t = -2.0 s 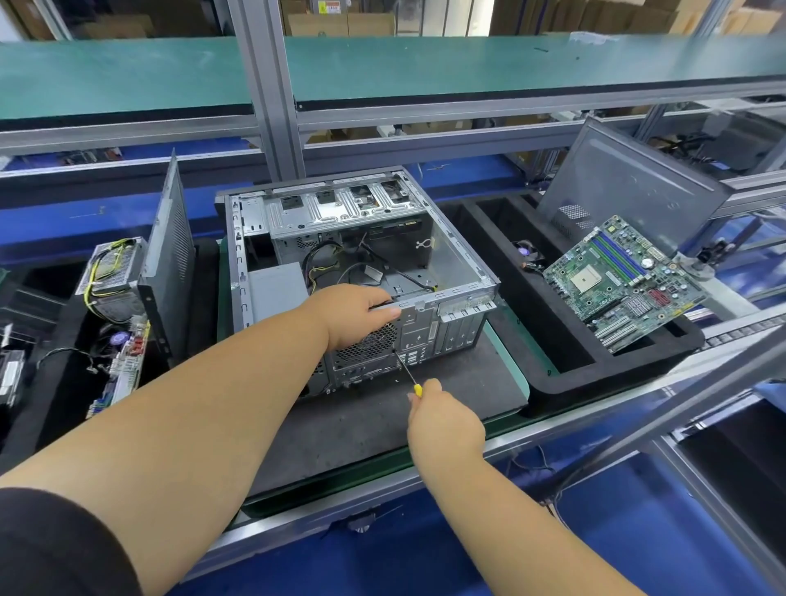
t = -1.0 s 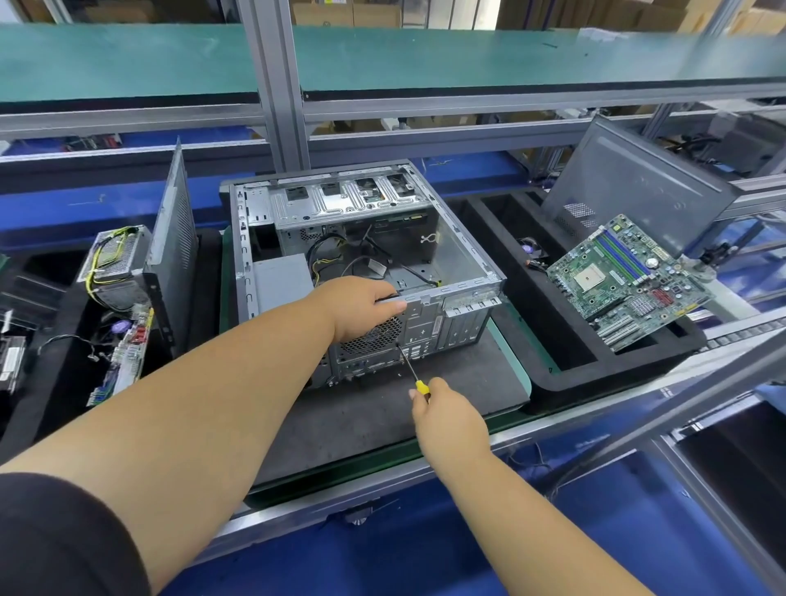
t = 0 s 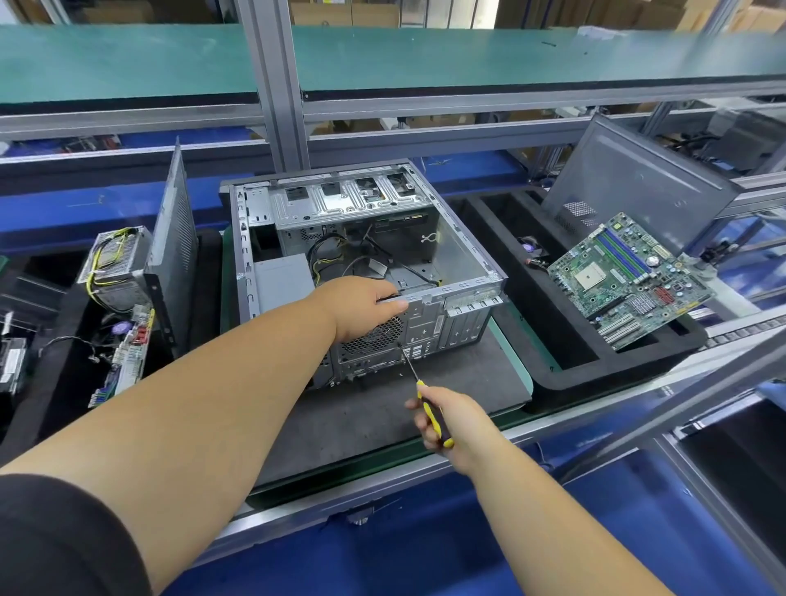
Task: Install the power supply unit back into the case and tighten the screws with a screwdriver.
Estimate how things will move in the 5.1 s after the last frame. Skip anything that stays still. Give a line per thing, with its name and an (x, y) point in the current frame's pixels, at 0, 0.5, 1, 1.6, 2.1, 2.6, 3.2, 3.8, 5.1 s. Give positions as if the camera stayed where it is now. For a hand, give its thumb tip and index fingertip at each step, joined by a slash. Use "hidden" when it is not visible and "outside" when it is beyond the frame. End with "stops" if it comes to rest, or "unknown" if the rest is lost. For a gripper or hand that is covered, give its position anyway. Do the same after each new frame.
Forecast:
left hand: (402, 299)/(395, 303) (403, 300)/(396, 299) (403, 299)/(398, 297) (402, 300)/(395, 301) (402, 299)/(396, 300) (402, 299)/(396, 300) (403, 299)/(397, 299) (403, 299)/(397, 298) (402, 346)/(411, 349)
right hand: (419, 385)/(409, 407) (428, 383)/(430, 410) (424, 377)/(411, 398) (417, 387)/(429, 408) (426, 384)/(413, 414) (430, 383)/(407, 409) (423, 390)/(433, 404) (422, 386)/(415, 404) (426, 392)/(434, 387)

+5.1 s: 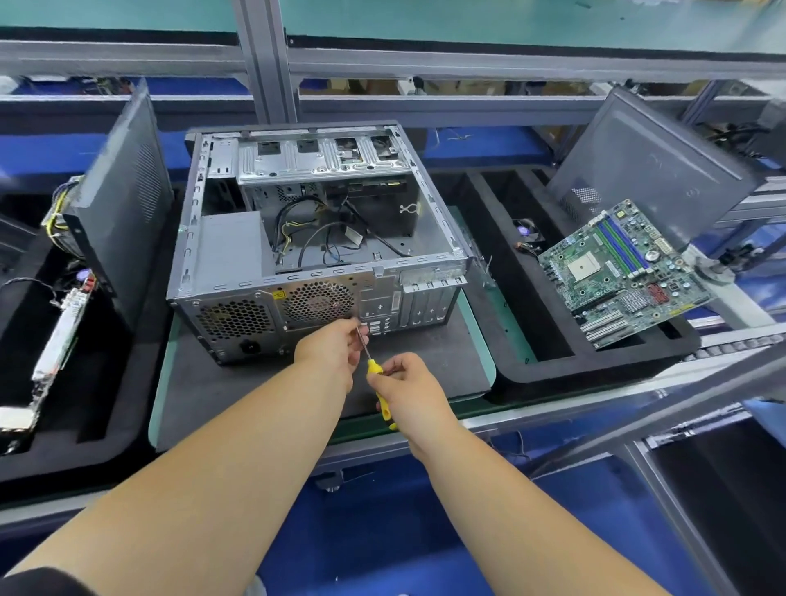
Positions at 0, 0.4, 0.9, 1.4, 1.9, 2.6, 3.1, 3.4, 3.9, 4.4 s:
yellow and black screwdriver: (375, 369) (399, 367) (496, 345) (569, 309) (477, 328) (324, 375) (305, 374) (306, 371) (306, 376) (305, 378)
left hand: (355, 321)/(363, 324) (352, 326)/(365, 323) (472, 353)/(479, 358) (483, 330)/(496, 339) (391, 279)/(407, 280) (291, 278)/(313, 261) (290, 276)/(308, 258) stops
right hand: (370, 370)/(380, 367) (400, 368)/(400, 367) (475, 346)/(473, 341) (546, 317)/(545, 314) (462, 338)/(469, 343) (313, 383)/(314, 397) (296, 377)/(293, 393) (299, 373)/(296, 389) (294, 380)/(290, 394) (299, 377)/(289, 383)

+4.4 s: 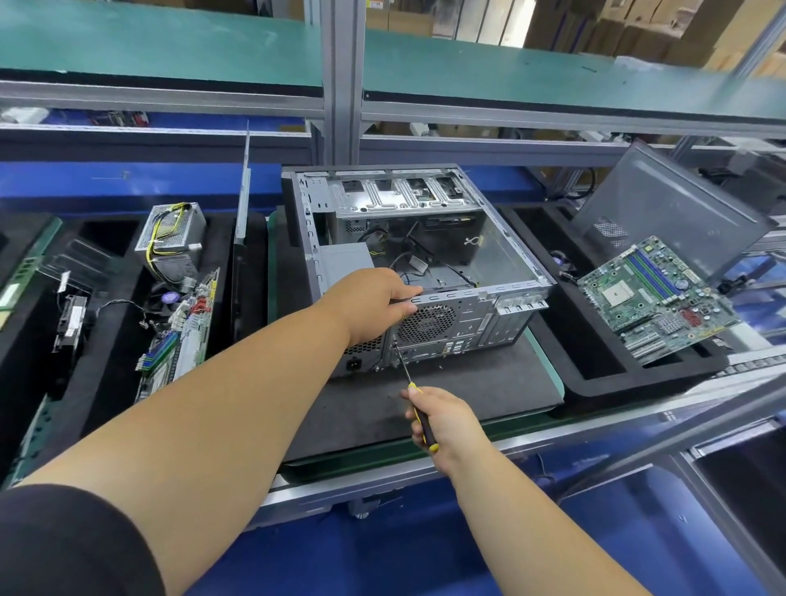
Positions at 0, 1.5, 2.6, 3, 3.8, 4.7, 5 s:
right hand: (409, 391)/(399, 397) (426, 380)/(400, 394) (417, 388)/(397, 407) (414, 384)/(406, 408) (413, 390)/(398, 406) (416, 383)/(404, 402) (416, 389)/(428, 400)

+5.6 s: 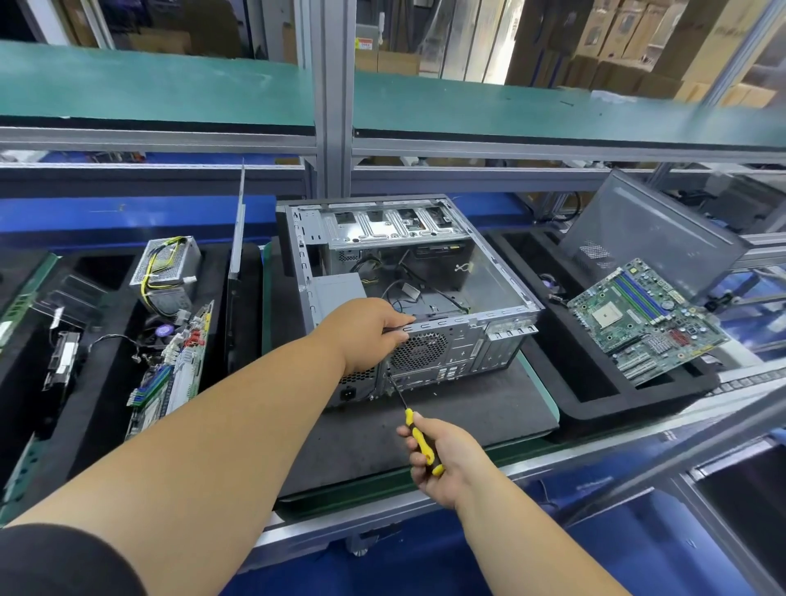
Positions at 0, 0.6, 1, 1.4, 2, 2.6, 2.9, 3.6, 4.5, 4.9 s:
left hand: (404, 328)/(413, 313) (404, 329)/(412, 312) (403, 328)/(413, 311) (404, 329)/(413, 310) (403, 328)/(413, 311) (404, 328)/(414, 311) (404, 328)/(412, 310) (405, 327)/(416, 312) (393, 317)/(402, 299) (386, 390)/(393, 394)
right hand: (410, 418)/(396, 436) (416, 418)/(399, 439) (410, 425)/(405, 435) (418, 418)/(406, 438) (417, 413)/(402, 434) (402, 426)/(416, 426) (409, 428)/(425, 422) (406, 417)/(417, 420) stops

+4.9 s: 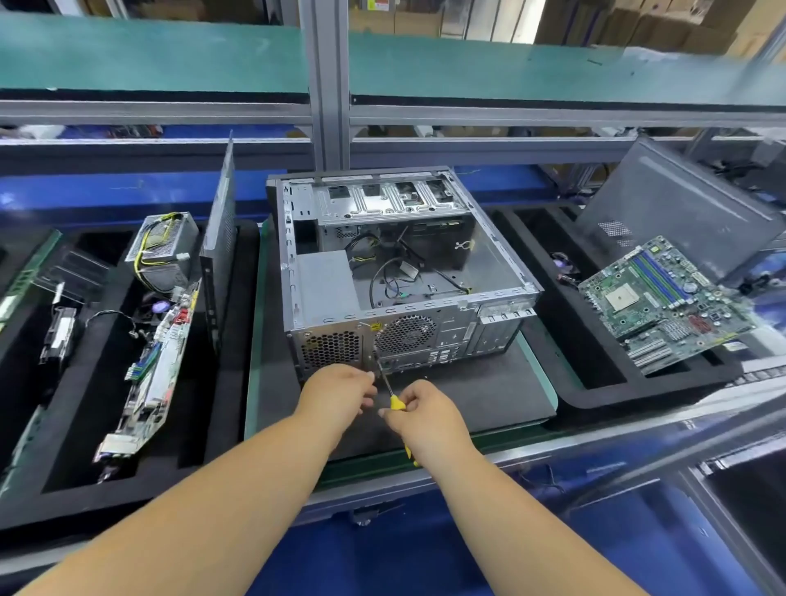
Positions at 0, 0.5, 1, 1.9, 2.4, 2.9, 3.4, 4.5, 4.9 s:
yellow and black screwdriver: (395, 402) (401, 402) (410, 403) (471, 371) (591, 349) (609, 299) (579, 221) (504, 200) (490, 192)
black case fan: hidden hidden hidden hidden hidden hidden (429, 304) (428, 308) (440, 259)
left hand: (370, 373)/(378, 377) (379, 360)/(383, 364) (375, 361)/(386, 361) (441, 369)/(449, 374) (538, 353)/(549, 358) (507, 244)/(518, 251) (436, 285)/(417, 288) (422, 314)/(413, 304) (430, 251)/(430, 239)
right hand: (380, 407)/(399, 406) (396, 415)/(403, 402) (409, 416)/(417, 402) (446, 377)/(453, 380) (559, 344)/(563, 352) (592, 295)/(589, 317) (550, 227)/(548, 236) (484, 208)/(485, 216) (466, 207)/(470, 206)

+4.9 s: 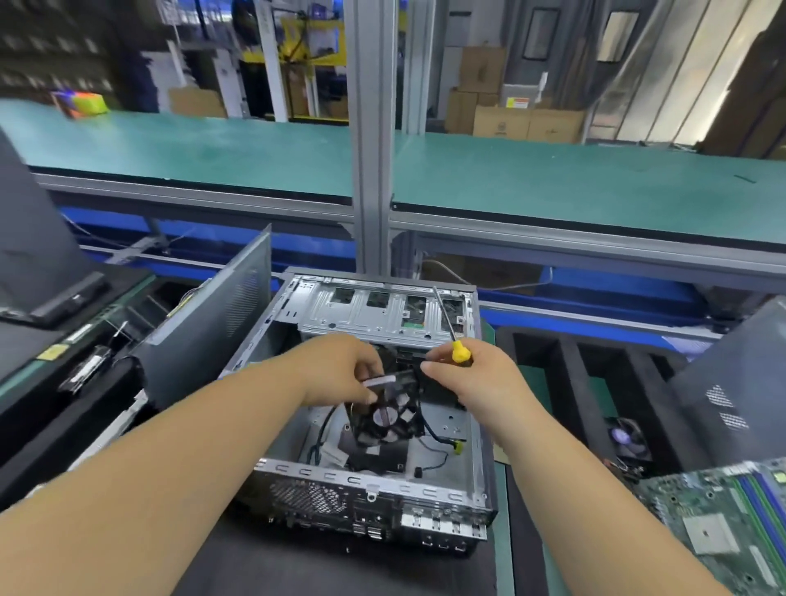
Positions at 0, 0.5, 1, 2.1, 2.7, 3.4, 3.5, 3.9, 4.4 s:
yellow and black screwdriver: (459, 349) (479, 331) (598, 363) (567, 416) (473, 371) (235, 510) (223, 533) (223, 566) (222, 559)
black case fan: (386, 412) (414, 327) (557, 347) (550, 455) hidden hidden hidden hidden hidden
left hand: (376, 398)/(380, 384) (389, 307)/(404, 285) (409, 384)/(419, 369) (377, 403)/(392, 393) (298, 406)/(311, 391) (242, 489)/(279, 419) (244, 481)/(279, 417) (247, 470)/(281, 417) (245, 469)/(279, 418)
right hand: (423, 361)/(429, 360) (441, 344)/(449, 333) (561, 351)/(591, 386) (552, 417)/(557, 430) (469, 383)/(469, 374) (236, 512)/(225, 524) (225, 535)/(212, 548) (225, 562)/(212, 575) (222, 560)/(216, 567)

